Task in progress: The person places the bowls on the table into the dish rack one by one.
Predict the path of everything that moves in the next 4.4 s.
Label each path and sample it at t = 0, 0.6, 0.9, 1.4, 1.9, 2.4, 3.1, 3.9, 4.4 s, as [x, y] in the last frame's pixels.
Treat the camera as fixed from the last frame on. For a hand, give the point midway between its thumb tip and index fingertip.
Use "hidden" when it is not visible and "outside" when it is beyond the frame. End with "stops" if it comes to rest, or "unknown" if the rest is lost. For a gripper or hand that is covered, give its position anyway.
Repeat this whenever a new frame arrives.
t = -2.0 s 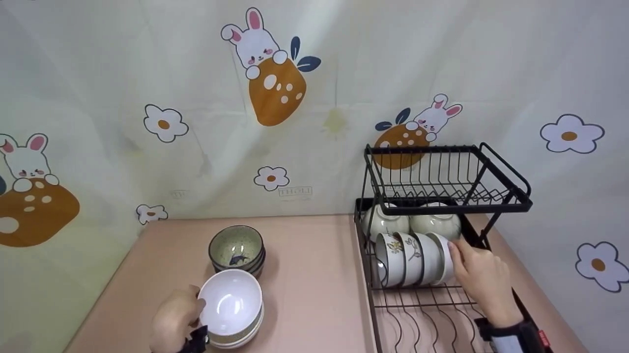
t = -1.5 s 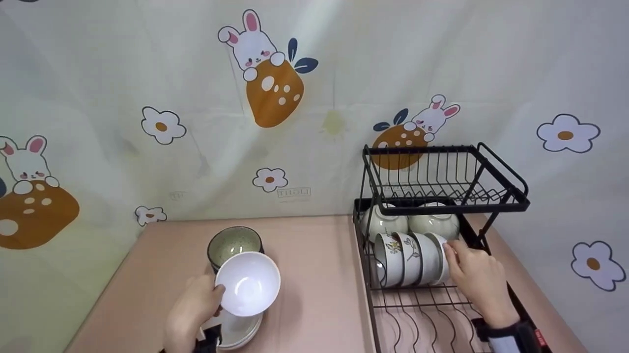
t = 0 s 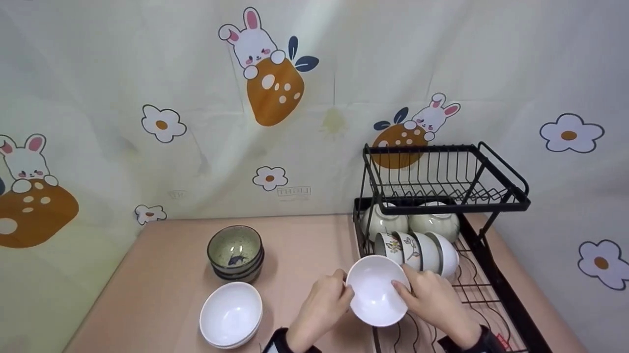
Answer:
white bowl: [377, 290] [393, 290] [413, 269] [463, 245] [486, 241] [483, 246] [478, 253] [467, 258] [461, 257]
left hand: [346, 291] [365, 297] [370, 304] [373, 322] stops
right hand: [394, 283] [408, 271] [432, 258] [489, 245] [509, 239] [503, 240] [496, 244] [481, 247] [465, 247]

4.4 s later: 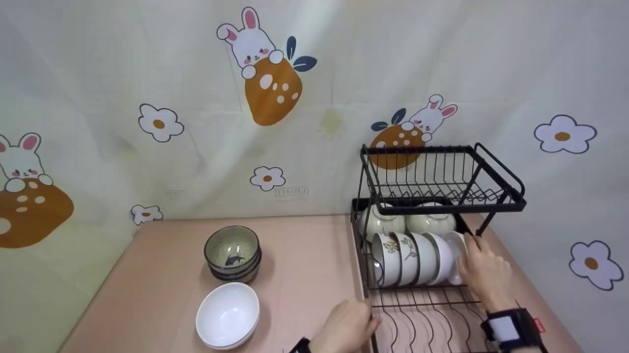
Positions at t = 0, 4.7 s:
white bowl: [227, 314] [281, 280]
left hand: [371, 321] [254, 287]
right hand: [462, 247] [398, 284]

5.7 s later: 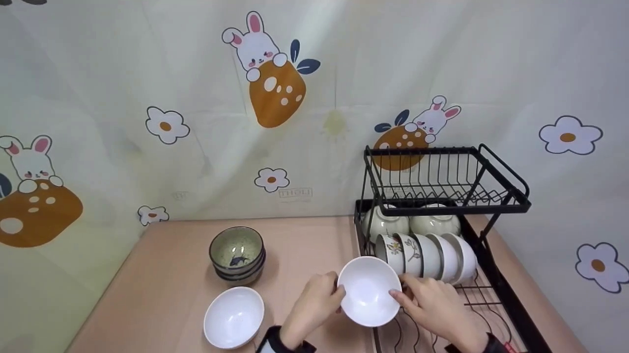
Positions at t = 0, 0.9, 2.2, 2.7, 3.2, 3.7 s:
white bowl: [370, 291] [381, 295] [410, 295] [410, 316] [404, 319] [404, 318]
left hand: [339, 294] [351, 297] [372, 323] stops
right hand: [391, 293] [399, 283] [425, 278] [419, 298] [416, 306] [418, 306]

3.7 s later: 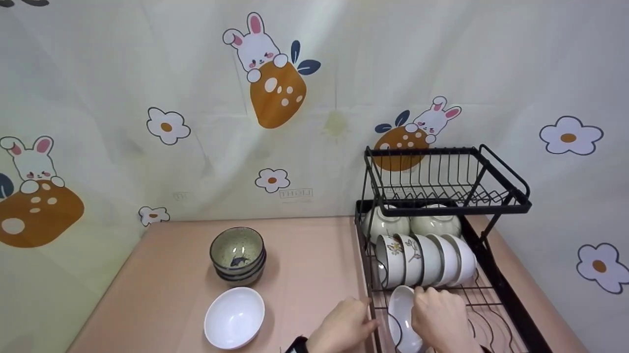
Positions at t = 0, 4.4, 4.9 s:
white bowl: [234, 318] [298, 295] [351, 300]
left hand: [372, 323] [270, 296] [324, 294]
right hand: [419, 307] [409, 297] [401, 298]

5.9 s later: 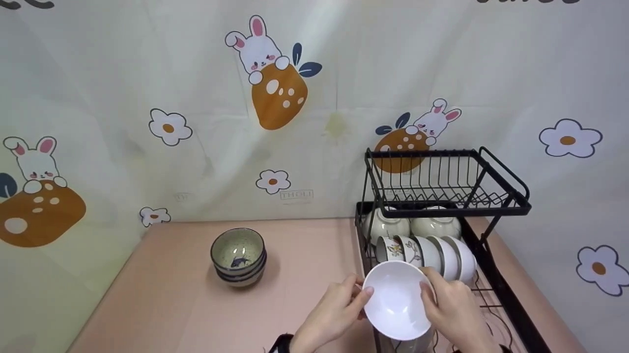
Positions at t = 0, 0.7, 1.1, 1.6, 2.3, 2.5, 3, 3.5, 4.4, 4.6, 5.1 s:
white bowl: [398, 300] [459, 273] [451, 298] [433, 316] [427, 320] [427, 320] [434, 326] stops
left hand: [369, 294] [377, 323] [380, 327] [380, 328] [380, 329] [379, 329] [357, 306] [280, 261] [221, 271] [224, 272] [222, 266]
right hand: [417, 282] [485, 262] [464, 277] [444, 300] [430, 303] [430, 302] [427, 293] stops

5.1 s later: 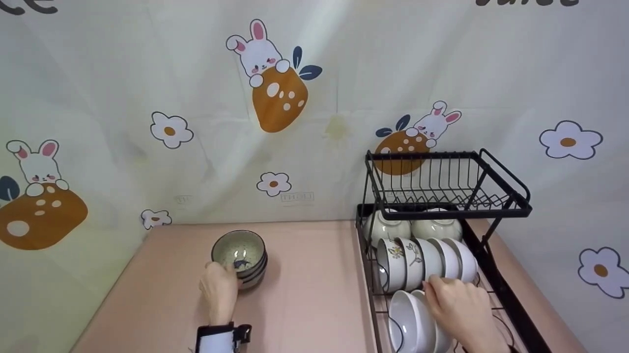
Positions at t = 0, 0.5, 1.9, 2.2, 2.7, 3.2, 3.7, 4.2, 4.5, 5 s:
green bowl with blue fish pattern: [239, 253] [236, 241] [391, 290] [403, 294] [435, 278] [476, 278] [473, 304] [454, 313] [444, 309] [437, 301]
left hand: [223, 269] [217, 257] [360, 287] [372, 288] [382, 295] [378, 317] stops
right hand: [428, 293] [429, 293] [413, 290] [424, 289] [461, 271] [502, 265] [485, 281] [468, 300] [456, 301] [449, 305]

